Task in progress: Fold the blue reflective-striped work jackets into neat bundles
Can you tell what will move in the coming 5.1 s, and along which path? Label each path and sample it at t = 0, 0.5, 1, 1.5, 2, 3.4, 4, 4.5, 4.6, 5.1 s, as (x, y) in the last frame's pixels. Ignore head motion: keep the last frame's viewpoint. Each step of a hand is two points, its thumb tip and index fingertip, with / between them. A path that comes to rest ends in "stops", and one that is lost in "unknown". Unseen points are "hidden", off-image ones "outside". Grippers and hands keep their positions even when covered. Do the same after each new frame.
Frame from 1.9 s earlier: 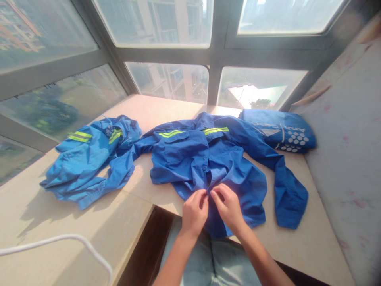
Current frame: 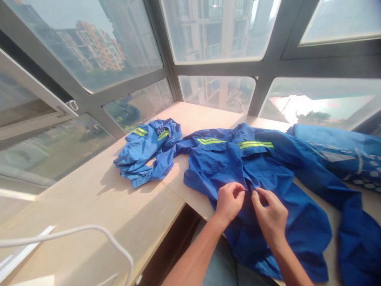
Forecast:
left hand: (244, 193)/(247, 192) (243, 191)/(246, 192) (245, 189)/(244, 189) (246, 188)/(242, 187) (245, 189)/(241, 186) (243, 188)/(240, 186) (241, 189)/(237, 188) (243, 192)/(241, 191) (243, 192)/(241, 192) (244, 191)/(238, 190)
right hand: (252, 193)/(252, 191) (251, 193)/(247, 190) (248, 198)/(245, 187) (253, 195)/(247, 191) (250, 195)/(245, 196) (247, 188)/(244, 189) (246, 191)/(243, 191) stops

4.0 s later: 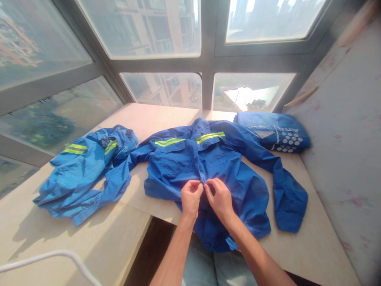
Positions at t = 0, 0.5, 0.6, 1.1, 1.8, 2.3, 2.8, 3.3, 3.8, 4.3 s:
left hand: (203, 184)/(200, 184) (205, 187)/(204, 186) (205, 187)/(204, 187) (204, 186)/(200, 187) (205, 186)/(201, 187) (205, 186)/(204, 185) (206, 189)/(207, 189) (196, 160)/(197, 158) (188, 163)/(185, 167) (186, 161)/(183, 161)
right hand: (207, 185)/(205, 186) (208, 186)/(206, 189) (209, 185)/(207, 188) (209, 186)/(204, 188) (207, 185)/(206, 188) (208, 180)/(209, 184) (211, 186)/(212, 191) (199, 160)/(197, 157) (199, 171)/(197, 165) (206, 160)/(206, 160)

